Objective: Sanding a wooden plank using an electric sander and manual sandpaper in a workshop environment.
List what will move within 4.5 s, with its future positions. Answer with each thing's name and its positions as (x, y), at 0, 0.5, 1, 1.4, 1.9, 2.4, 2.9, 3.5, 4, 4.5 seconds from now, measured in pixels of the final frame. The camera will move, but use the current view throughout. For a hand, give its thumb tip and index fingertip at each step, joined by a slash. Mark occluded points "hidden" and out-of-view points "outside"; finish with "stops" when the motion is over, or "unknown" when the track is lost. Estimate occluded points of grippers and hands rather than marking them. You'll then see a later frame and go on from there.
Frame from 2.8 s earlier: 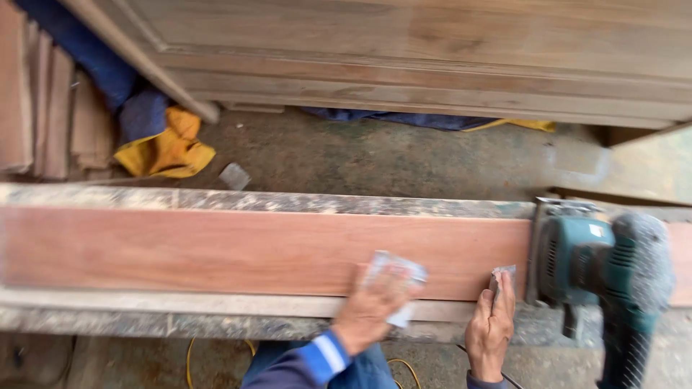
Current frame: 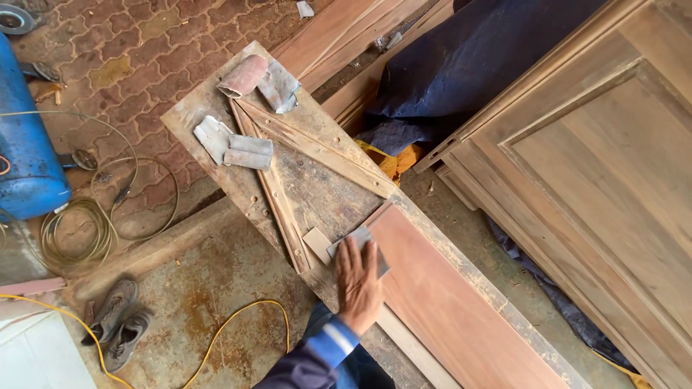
light blue-grey folded sandpaper: (359, 251) (385, 244) (386, 224) (447, 297) (434, 273) (439, 288) (377, 250) (454, 284) (473, 308) (532, 369)
left hand: (376, 270)/(374, 236) (410, 273)/(403, 233) (407, 257)/(415, 243) (451, 325)/(458, 291) (432, 289)/(444, 276) (441, 306)/(452, 293) (412, 281)/(402, 248) (464, 317)/(476, 297) (491, 351)/(505, 325) outside

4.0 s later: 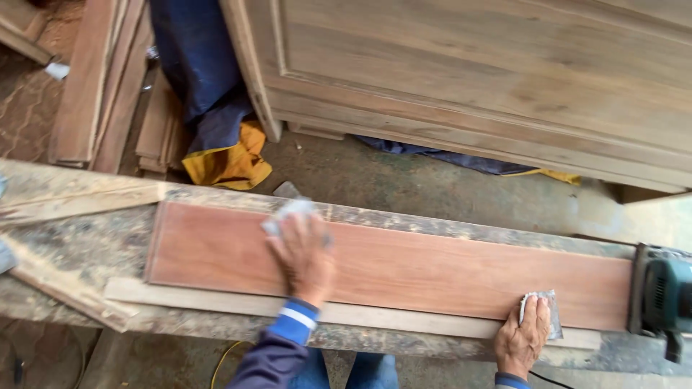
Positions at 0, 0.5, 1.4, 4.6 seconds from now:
light blue-grey folded sandpaper: (294, 224) (381, 233) (558, 295) hidden
worn grey folded sandpaper: (540, 313) (590, 322) (616, 323) (601, 295)
left hand: (338, 245)/(324, 217) (422, 253)/(417, 226) (550, 318)/(577, 297) unknown
right hand: (513, 307)/(530, 295) (563, 323)/(579, 309) (606, 333)/(606, 319) (554, 292)/(579, 280)

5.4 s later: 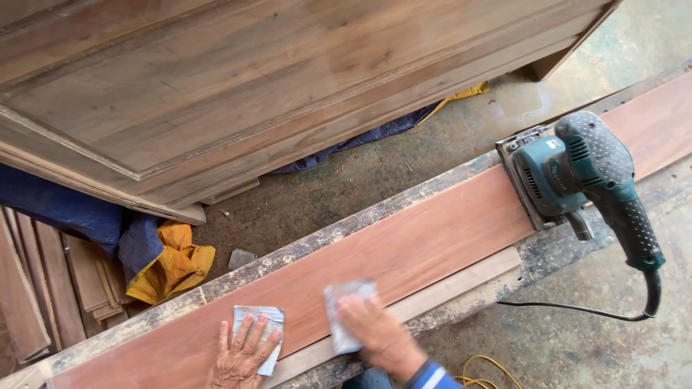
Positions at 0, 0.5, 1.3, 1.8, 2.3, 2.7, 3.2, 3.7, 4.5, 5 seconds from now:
light blue-grey folded sandpaper: (258, 336) (268, 334) outside outside outside outside (232, 368) (217, 372) (245, 353) outside
worn grey folded sandpaper: (351, 313) (313, 292) (305, 262) (316, 271) (295, 331) (220, 388) (375, 302) (373, 301) (373, 303) (253, 365)
left hand: (271, 356)/(276, 330) (284, 359)/(287, 330) outside/(133, 380) outside/(130, 382) outside/(127, 383) outside/(128, 384) outside/(244, 373) outside/(236, 371) (244, 380)/(258, 357) outside
right hand: (376, 319)/(359, 287) (321, 316)/(307, 285) (263, 308)/(250, 280) (303, 298)/(304, 273) (290, 357)/(279, 330) outside/(216, 375) (351, 313)/(367, 292) (350, 314)/(365, 292) (350, 314)/(366, 292) outside/(240, 360)

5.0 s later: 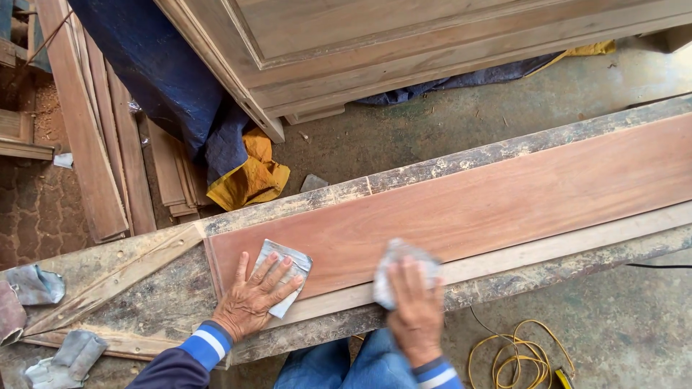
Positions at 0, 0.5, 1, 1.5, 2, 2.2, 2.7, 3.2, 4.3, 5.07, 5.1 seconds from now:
light blue-grey folded sandpaper: (280, 276) (281, 277) (280, 275) (281, 276) (280, 275) (280, 278) (279, 276) (345, 267) (265, 279) (260, 268) (260, 265)
worn grey folded sandpaper: (405, 272) (436, 267) (445, 269) (397, 280) (379, 289) (469, 267) (483, 255) (504, 236) (342, 291) (556, 169) (593, 168)
left hand: (285, 306)/(301, 279) (290, 309)/(301, 279) (291, 309)/(301, 279) (291, 309)/(302, 279) (291, 308)/(302, 279) (290, 309)/(301, 279) (289, 308)/(300, 280) (341, 300)/(365, 272) (276, 304)/(285, 274) (282, 285)/(280, 264) (289, 283)/(288, 263)
right hand: (409, 298)/(397, 263) (419, 295)/(411, 261) (414, 289)/(418, 262) (388, 294)/(390, 269) (379, 300)/(378, 273) (442, 277)/(442, 253) (450, 268)/(458, 248) (481, 252)/(487, 230) (366, 310)/(346, 276) (533, 191)/(547, 162) (543, 188)/(558, 159)

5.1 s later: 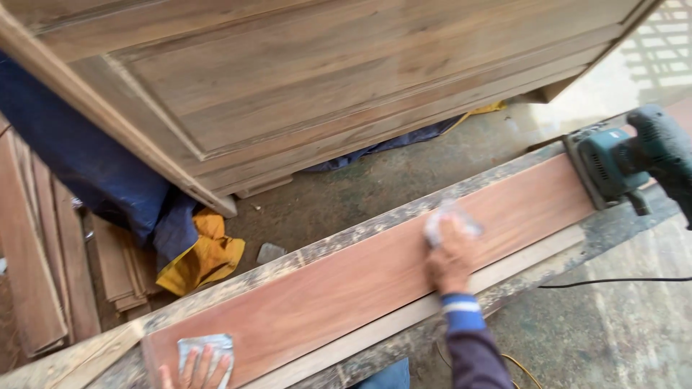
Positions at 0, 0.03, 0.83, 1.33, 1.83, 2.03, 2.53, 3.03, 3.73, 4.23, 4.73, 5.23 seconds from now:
light blue-grey folded sandpaper: (205, 359) (205, 357) (315, 299) (310, 306) (327, 303) (328, 302) (342, 297) (338, 297) (506, 234) (525, 221) (284, 308) (286, 309)
worn grey folded sandpaper: (451, 224) (477, 219) (473, 258) (493, 260) (509, 255) (572, 219) (527, 219) (507, 190) (577, 194) (574, 196) (386, 260) (346, 270)
left hand: (231, 373)/(226, 351) (238, 369)/(234, 348) (335, 318)/(335, 298) (324, 320)/(328, 304) (345, 324)/(344, 298) (347, 326)/(346, 297) (359, 320)/(359, 291) (357, 320)/(358, 291) (504, 258)/(525, 233) (525, 250)/(537, 221) (315, 315)/(295, 292) (317, 320)/(296, 296)
right hand: (439, 244)/(444, 219) (446, 240)/(451, 215) (484, 267)/(474, 237) (494, 273)/(490, 248) (511, 268)/(507, 246) (541, 240)/(549, 216) (509, 233)/(517, 213) (499, 209)/(502, 186) (562, 205)/(562, 191) (556, 207)/(561, 193) (404, 274)/(390, 245) (363, 284)/(345, 259)

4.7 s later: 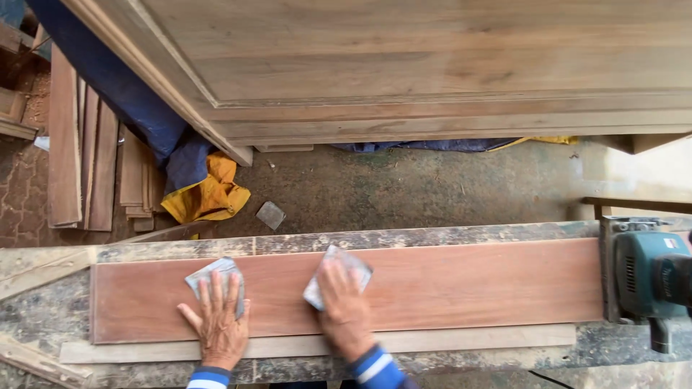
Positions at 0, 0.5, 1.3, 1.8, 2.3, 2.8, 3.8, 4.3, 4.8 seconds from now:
light blue-grey folded sandpaper: (216, 285) (222, 286) (147, 287) (144, 289) (421, 302) (172, 344) (144, 331) (319, 327) (328, 387)
worn grey folded sandpaper: (337, 277) (295, 270) (452, 310) (447, 286) (564, 285) (362, 270) (322, 268) (356, 344) (356, 384)
teal electric sander: (653, 273) (653, 273) (653, 273) (653, 273) (653, 273) (653, 273) (653, 273) (653, 273) (643, 285)
left hand: (247, 303)/(233, 274) (248, 307)/(234, 277) (180, 306)/(168, 278) (185, 306)/(168, 279) (422, 330)/(428, 298) (215, 345)/(181, 321) (176, 339)/(155, 319) (328, 356)/(330, 337) outside
right hand: (352, 297)/(345, 263) (308, 289)/(296, 259) (408, 308)/(420, 289) (428, 306)/(433, 280) (529, 298)/(548, 281) (363, 290)/(346, 275) (338, 298)/(328, 288) outside/(403, 367) (653, 345)/(661, 357)

